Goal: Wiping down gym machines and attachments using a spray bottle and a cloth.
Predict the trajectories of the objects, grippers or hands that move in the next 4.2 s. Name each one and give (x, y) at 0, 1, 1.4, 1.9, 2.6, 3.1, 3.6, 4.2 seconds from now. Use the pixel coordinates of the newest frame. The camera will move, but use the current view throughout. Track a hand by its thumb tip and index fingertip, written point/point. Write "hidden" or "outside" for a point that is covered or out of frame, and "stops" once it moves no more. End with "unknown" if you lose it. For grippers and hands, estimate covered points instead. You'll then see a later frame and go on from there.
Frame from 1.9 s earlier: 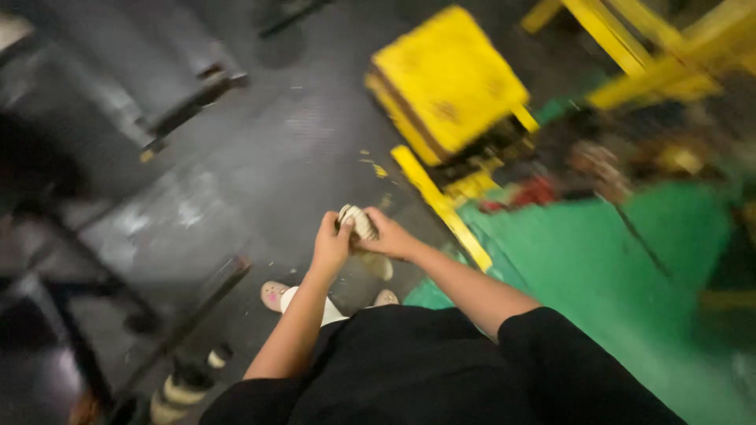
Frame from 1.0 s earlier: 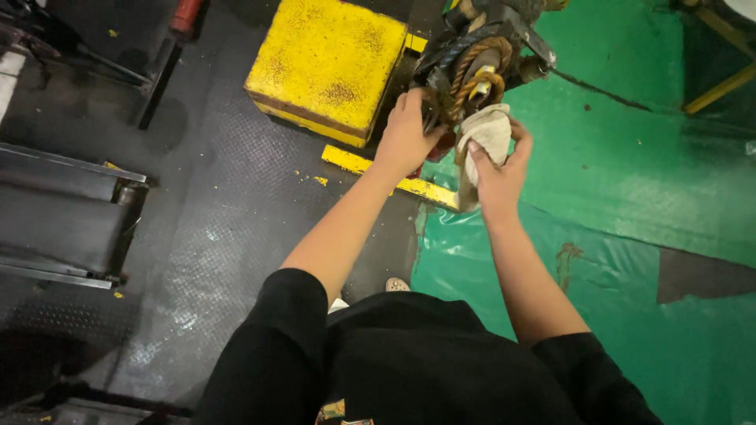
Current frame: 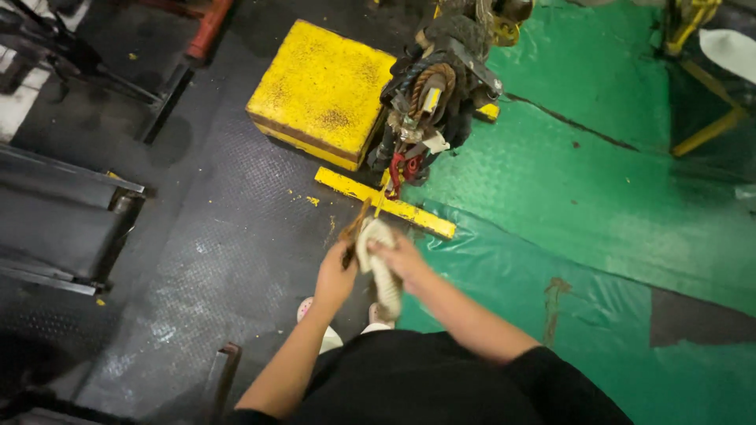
cream cleaning cloth: (379, 260) (287, 354) (261, 383) (284, 325) (244, 350) outside outside outside
orange knotted rope: (357, 227) (261, 363) (229, 418) (251, 379) (140, 397) outside outside outside
left hand: (355, 255)/(352, 246) (266, 385)/(262, 387) outside outside outside outside outside outside
right hand: (369, 244)/(374, 233) (263, 333)/(261, 337) (231, 359)/(233, 361) (265, 297)/(265, 298) (224, 350)/(232, 325) outside outside outside

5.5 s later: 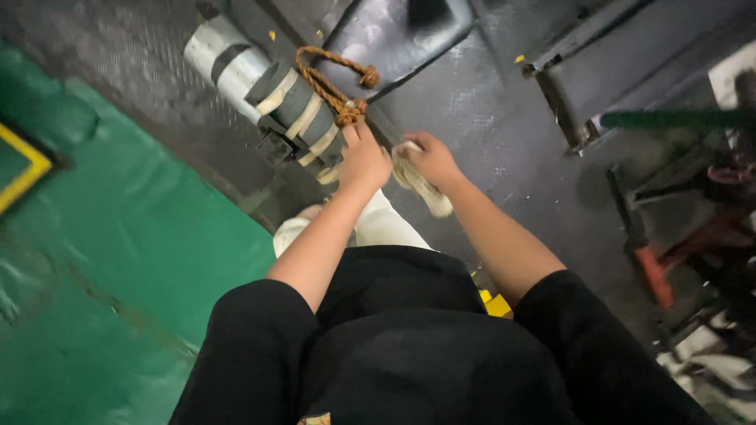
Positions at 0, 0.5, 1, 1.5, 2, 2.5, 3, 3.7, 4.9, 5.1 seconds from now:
cream cleaning cloth: (416, 177) (418, 271) (439, 387) outside outside outside outside outside outside outside
left hand: (385, 152)/(359, 119) (400, 256)/(405, 221) (434, 375)/(458, 363) outside outside outside outside outside outside outside
right hand: (405, 151)/(404, 137) (434, 248)/(438, 235) (460, 383)/(470, 374) outside outside outside outside outside outside outside

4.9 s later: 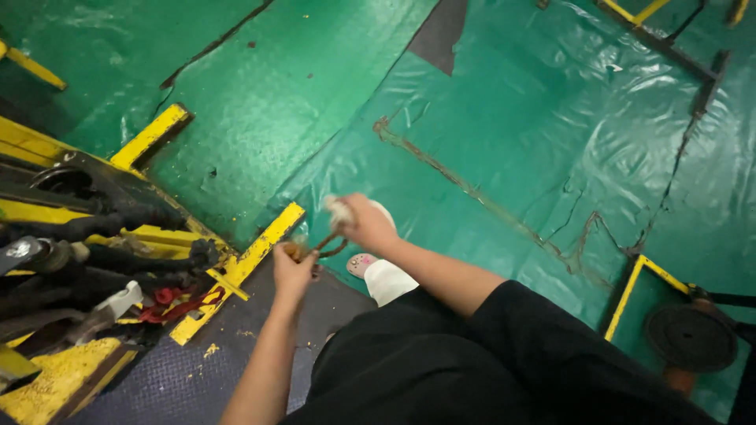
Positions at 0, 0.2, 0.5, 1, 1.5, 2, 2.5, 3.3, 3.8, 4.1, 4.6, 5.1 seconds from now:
cream cleaning cloth: (345, 215) (323, 236) (339, 239) (346, 238) (350, 233) (349, 229) (348, 226) (328, 223) (319, 206) (281, 219) (289, 273) (308, 348)
brown knotted rope loop: (317, 250) (312, 244) (318, 241) (320, 240) (316, 235) (312, 238) (310, 234) (295, 233) (302, 237) (273, 246) (254, 286) (318, 368)
left hand: (315, 251)/(298, 245) (325, 254)/(308, 238) (328, 251)/(312, 232) (328, 245)/(313, 230) (326, 238)/(309, 226) (323, 242)/(306, 228) (319, 240)/(301, 225) (309, 233)/(292, 226) (304, 241)/(274, 221) (277, 243)/(276, 237) (257, 288)/(253, 284) (317, 367)/(293, 377)
right hand: (338, 222)/(346, 202) (329, 252)/(317, 228) (344, 256)/(335, 233) (351, 254)/(343, 235) (353, 248)/(347, 231) (351, 243)/(346, 227) (348, 243)/(343, 224) (332, 237)/(326, 217) (321, 220)/(313, 209) (275, 229)/(264, 210) (286, 283)/(278, 267) (291, 367)/(284, 360)

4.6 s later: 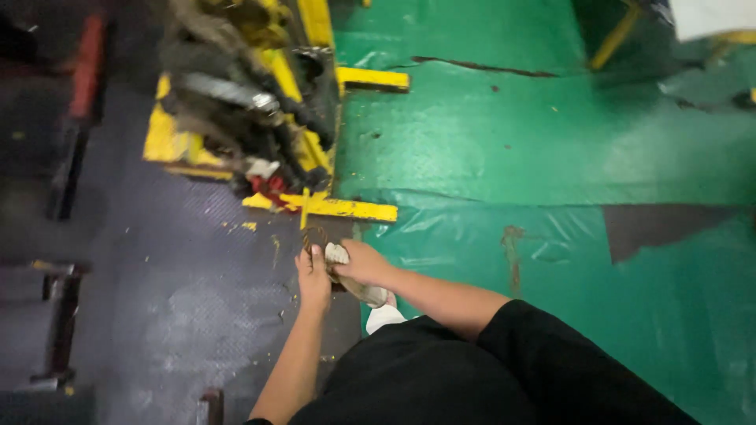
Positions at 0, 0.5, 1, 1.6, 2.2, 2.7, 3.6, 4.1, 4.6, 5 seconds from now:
cream cleaning cloth: (343, 264) (295, 323) outside outside (217, 355) (201, 405) outside outside outside outside
brown knotted rope loop: (317, 246) (289, 331) outside outside (259, 363) (234, 409) outside outside outside outside
left hand: (317, 250)/(318, 243) (285, 341)/(266, 326) outside outside (252, 368)/(252, 358) (226, 418)/(227, 408) outside outside outside outside
right hand: (334, 268)/(342, 252) (273, 321)/(275, 309) outside outside (227, 364)/(214, 351) (198, 411)/(193, 391) outside outside outside outside

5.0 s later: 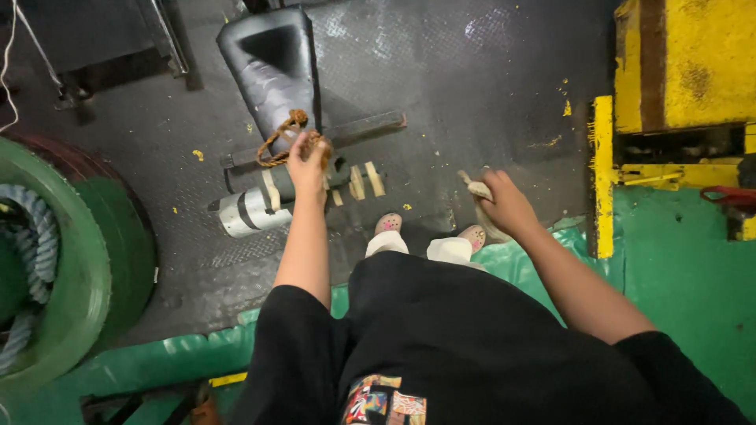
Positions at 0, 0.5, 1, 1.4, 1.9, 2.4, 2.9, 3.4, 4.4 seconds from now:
cream cleaning cloth: (480, 192) (471, 207) (448, 203) (441, 204) (462, 180) (545, 211) (688, 248) outside outside
brown knotted rope loop: (314, 151) (307, 148) (290, 142) (292, 146) (300, 151) stops
left hand: (325, 145)/(304, 133) (313, 137)/(284, 139) (324, 143)/(292, 133) (337, 151)/(302, 135) (451, 206)/(452, 160) (535, 217)/(551, 194) (689, 232)/(684, 225) outside outside
right hand: (478, 200)/(479, 185) (470, 212)/(470, 197) (446, 206)/(443, 191) (437, 207)/(435, 193) (457, 190)/(470, 168) (542, 224)/(564, 212) (698, 255)/(710, 247) outside outside

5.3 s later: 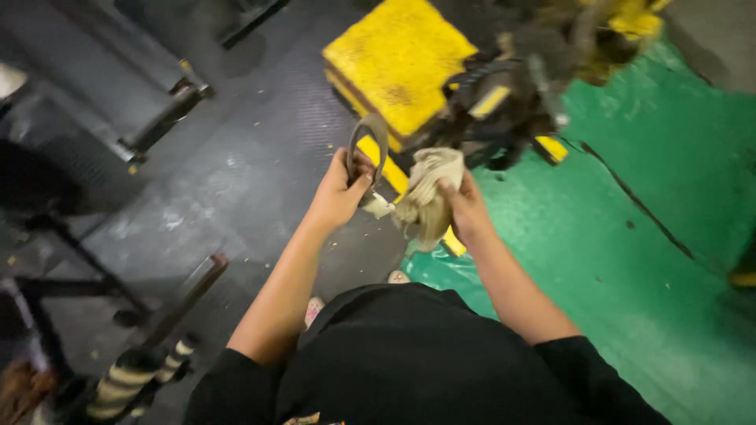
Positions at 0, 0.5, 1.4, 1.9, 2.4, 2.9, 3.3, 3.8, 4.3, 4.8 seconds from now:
cream cleaning cloth: (429, 195) (312, 220) (325, 171) (324, 211) (301, 254) (176, 319) (155, 329) (159, 322) (174, 283) (389, 229)
gray strap loop with white tape: (369, 156) (293, 192) (273, 208) (280, 225) (175, 312) outside outside outside outside hidden
left hand: (369, 176)/(364, 163) (298, 216)/(280, 204) (262, 221)/(250, 212) (271, 230)/(257, 225) (209, 313)/(190, 310) (68, 400)/outside (29, 409)/outside (12, 416)/outside (136, 302)/(120, 288) (352, 229)/(355, 214)
right hand: (436, 186)/(438, 161) (299, 217)/(295, 191) (323, 185)/(332, 152) (330, 228)/(323, 208) (289, 260)/(288, 242) (173, 331)/(171, 308) (151, 339)/(150, 317) (154, 333)/(156, 308) (170, 301)/(178, 270) (384, 235)/(408, 206)

